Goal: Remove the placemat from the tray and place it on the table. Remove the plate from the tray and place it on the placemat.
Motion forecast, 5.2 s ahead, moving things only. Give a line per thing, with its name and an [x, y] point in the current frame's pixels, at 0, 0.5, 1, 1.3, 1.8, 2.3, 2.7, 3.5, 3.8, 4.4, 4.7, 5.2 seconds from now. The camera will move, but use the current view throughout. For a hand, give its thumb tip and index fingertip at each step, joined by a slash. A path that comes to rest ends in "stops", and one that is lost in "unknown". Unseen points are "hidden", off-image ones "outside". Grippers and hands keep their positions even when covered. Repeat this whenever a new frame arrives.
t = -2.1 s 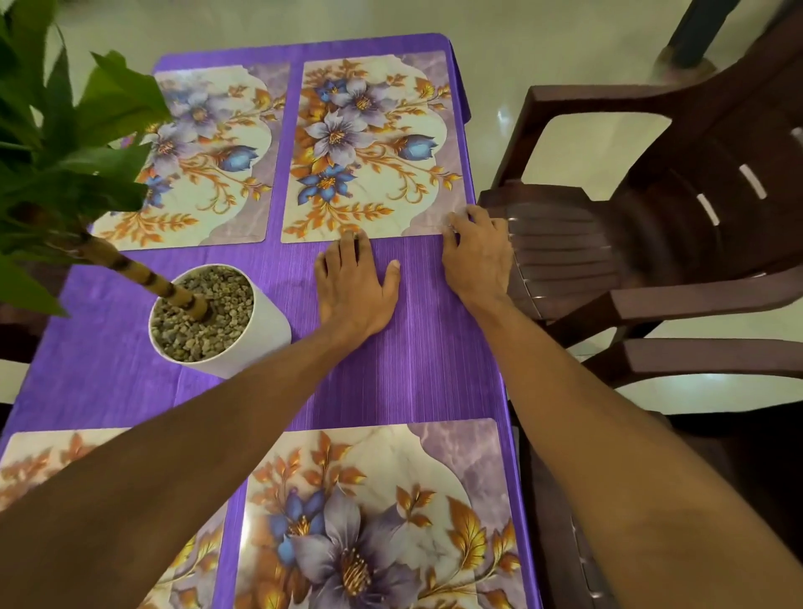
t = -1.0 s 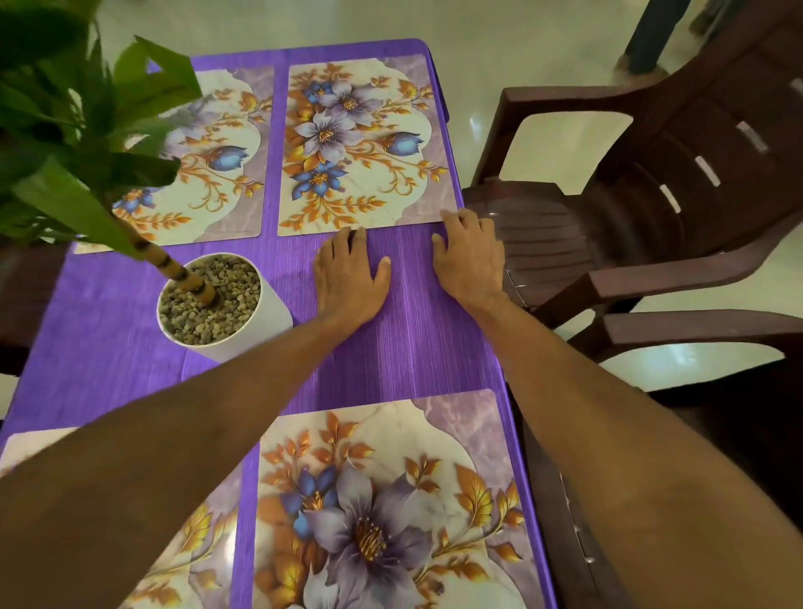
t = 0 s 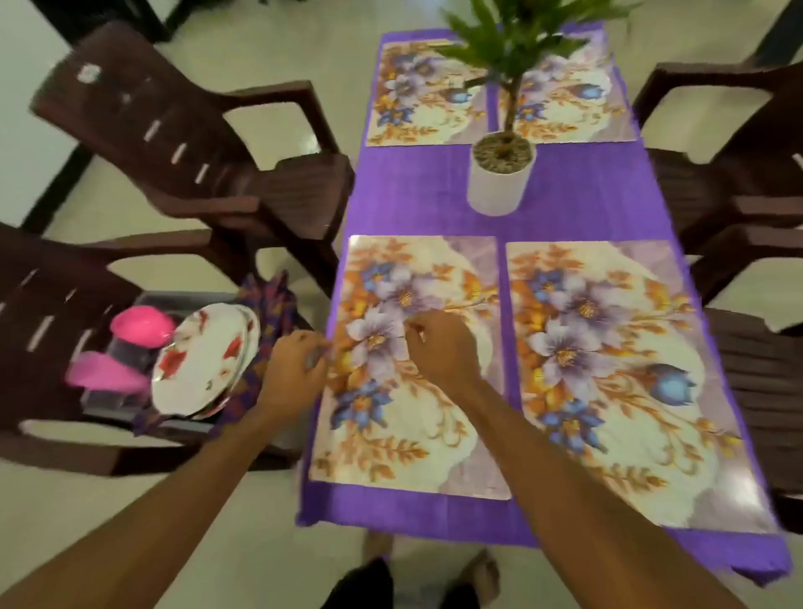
white plate with rose print: [201, 359] [201, 359] [203, 355] [205, 355] [206, 355] [215, 339] [351, 348] [422, 343] [421, 342] [421, 343] [409, 342] [409, 342]
left hand: [325, 355]/[331, 351] [89, 442]/[100, 445] [101, 413]/[103, 427] [102, 414]/[103, 427] [102, 415]/[103, 426] [121, 400]/[126, 398] [219, 416]/[224, 411] [337, 426]/[326, 404] [338, 427]/[329, 406] [338, 425]/[329, 409] [280, 427]/[282, 420] [103, 427]/[110, 429]
right hand: [410, 327]/[407, 334] [194, 396]/[204, 391] [227, 362]/[245, 336] [230, 360]/[247, 346] [233, 359]/[250, 347] [240, 338]/[252, 328] [407, 382]/[419, 363] [490, 386]/[498, 371] [495, 383]/[497, 377] [489, 387]/[502, 382] [414, 386]/[419, 379] [219, 361]/[238, 353]

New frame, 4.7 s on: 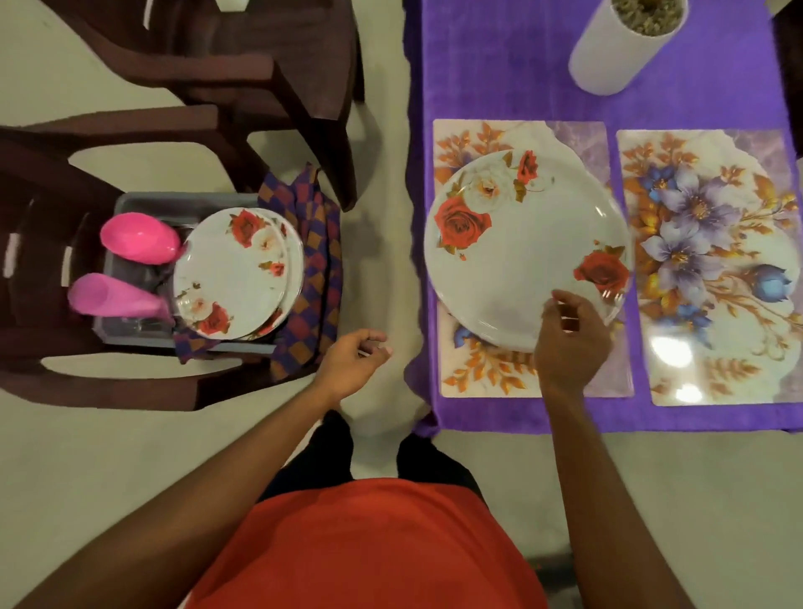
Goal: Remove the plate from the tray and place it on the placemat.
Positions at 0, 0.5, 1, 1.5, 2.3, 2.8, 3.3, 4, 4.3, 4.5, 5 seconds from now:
white plate with rose print: [231, 274] [231, 274] [235, 270] [312, 236] [758, 256] [691, 255] [690, 248] [707, 250] stops
left hand: [392, 348]/[388, 341] [160, 361]/[166, 362] [167, 359]/[168, 371] [227, 326]/[232, 340] [683, 376]/[666, 340] [668, 376]/[664, 326] [674, 375]/[662, 329] [601, 373]/[604, 363] [358, 346]/[361, 339] [211, 358]/[214, 353] [185, 355]/[191, 360]
right hand: [556, 302]/[557, 294] [267, 279]/[283, 268] [267, 266]/[276, 260] [364, 245]/[372, 234] outside [798, 318]/[797, 309] outside [712, 367]/[704, 376] [427, 319]/[420, 325] [286, 322]/[285, 319] [283, 262]/[300, 240]

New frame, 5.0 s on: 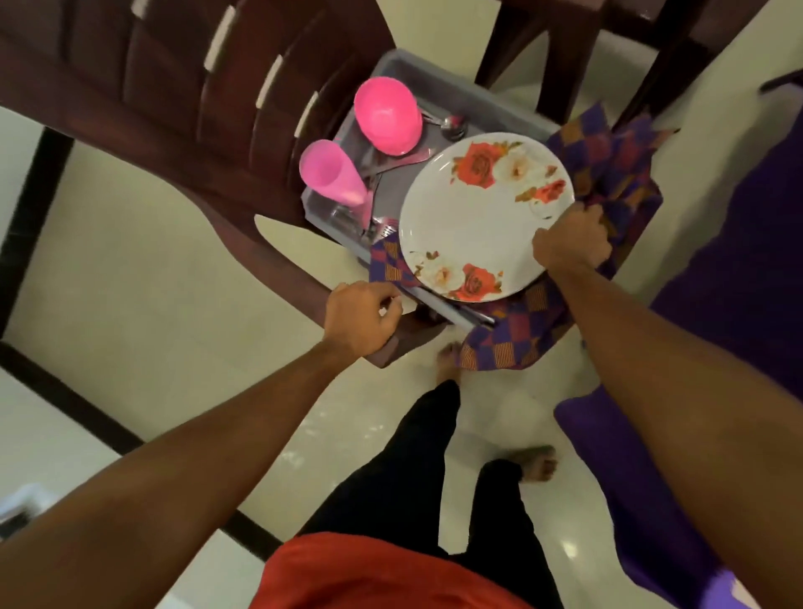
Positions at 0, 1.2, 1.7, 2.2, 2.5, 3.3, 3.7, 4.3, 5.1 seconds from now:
white plate with rose print: [486, 217] [519, 202] outside outside outside outside outside outside outside
white plate with rose print: hidden [437, 220] [437, 220] [437, 220] [437, 220] [437, 220] [437, 220] [437, 220] [479, 216]
left hand: [396, 299]/[395, 304] [404, 280]/[403, 287] [630, 247]/[634, 241] outside outside outside outside outside [425, 308]/[416, 310]
right hand: [541, 235]/[576, 216] [603, 202]/[613, 194] outside outside outside outside outside outside [550, 237]/[572, 229]

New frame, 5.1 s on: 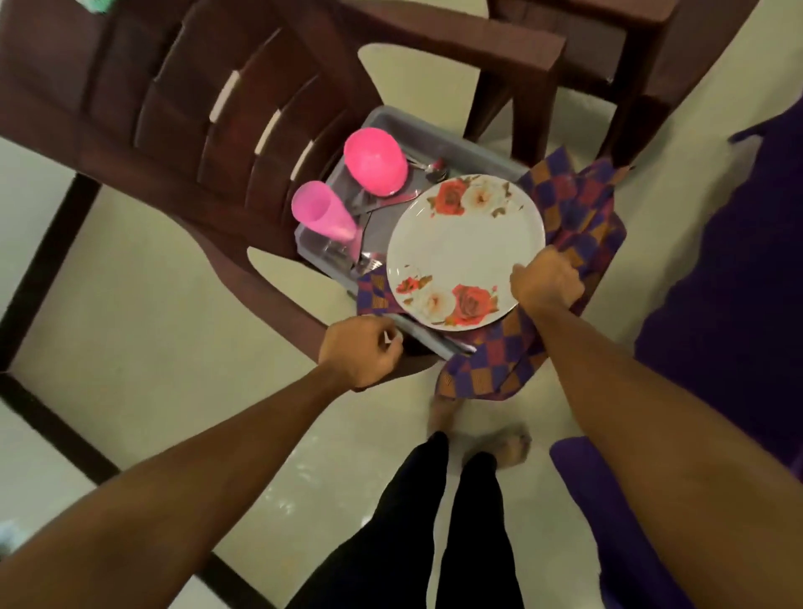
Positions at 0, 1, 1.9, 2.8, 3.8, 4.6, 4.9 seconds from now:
white plate with rose print: [465, 252] [589, 288] outside outside outside outside outside
left hand: [400, 333]/[393, 336] [424, 333]/[426, 337] outside outside outside outside outside
right hand: [523, 268]/[545, 261] [736, 376]/[760, 349] outside outside outside outside outside

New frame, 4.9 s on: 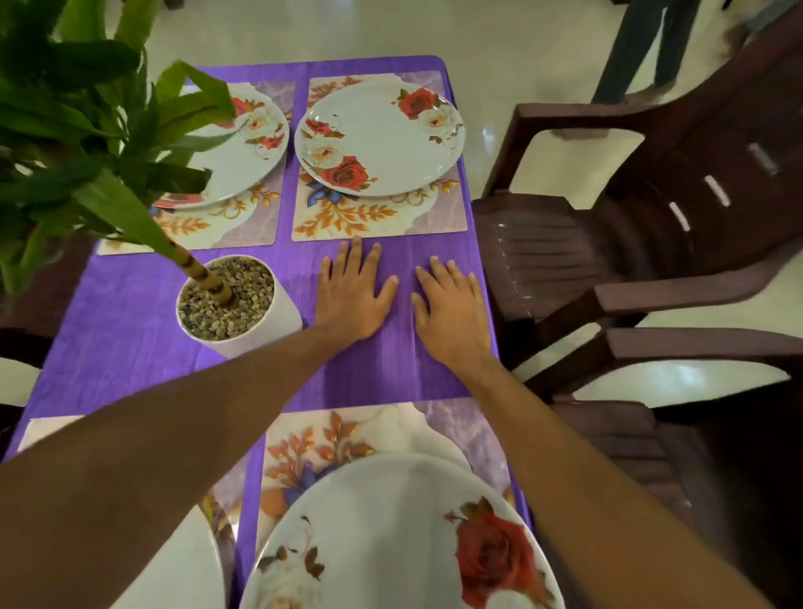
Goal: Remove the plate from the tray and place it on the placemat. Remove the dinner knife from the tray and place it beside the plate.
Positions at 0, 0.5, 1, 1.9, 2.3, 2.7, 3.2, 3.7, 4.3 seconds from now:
left hand: [392, 279]/[373, 249] [284, 454]/[297, 436] outside outside outside outside outside outside outside
right hand: [416, 293]/[421, 266] [347, 417]/[342, 402] outside outside outside outside outside outside outside

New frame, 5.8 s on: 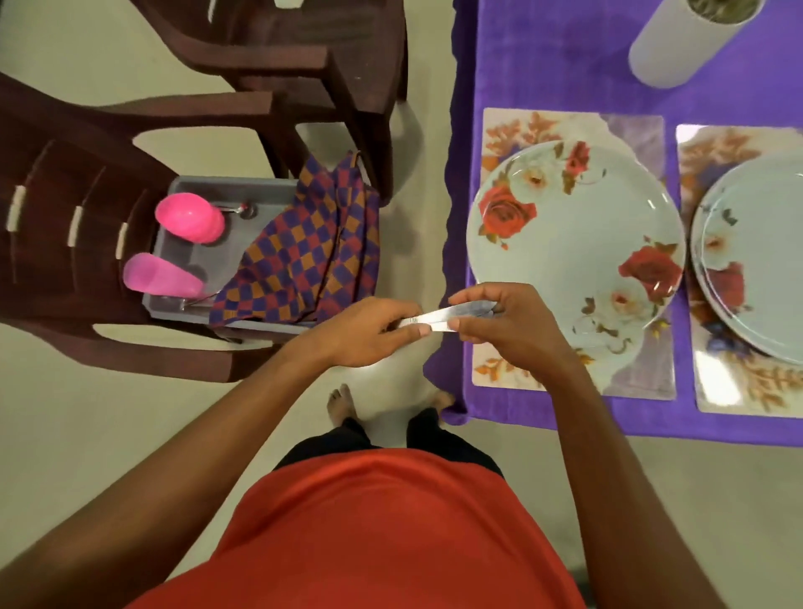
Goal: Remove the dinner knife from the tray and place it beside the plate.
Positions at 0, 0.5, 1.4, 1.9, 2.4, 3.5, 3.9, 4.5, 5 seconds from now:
steel dinner knife: hidden [496, 292] [622, 127] [569, 118] [548, 128] [549, 121] stops
bunch of steel dinner knives: [439, 318] [505, 306] [480, 136] [517, 94] [510, 100] [510, 81] [590, 139] [765, 302] outside
steel dinner knife: hidden hidden hidden hidden hidden hidden hidden [777, 310] outside
left hand: [428, 328]/[423, 340] [488, 303]/[489, 316] [473, 146]/[454, 171] [519, 121]/[511, 119] [506, 123]/[499, 113] [507, 96]/[495, 107] [568, 166]/[574, 157] [750, 317]/[742, 305] outside
right hand: [452, 318]/[453, 303] [524, 280]/[522, 274] [678, 116]/[667, 131] [615, 91]/[609, 109] [587, 117]/[592, 116] [592, 101]/[596, 100] [604, 117]/[603, 118] outside outside

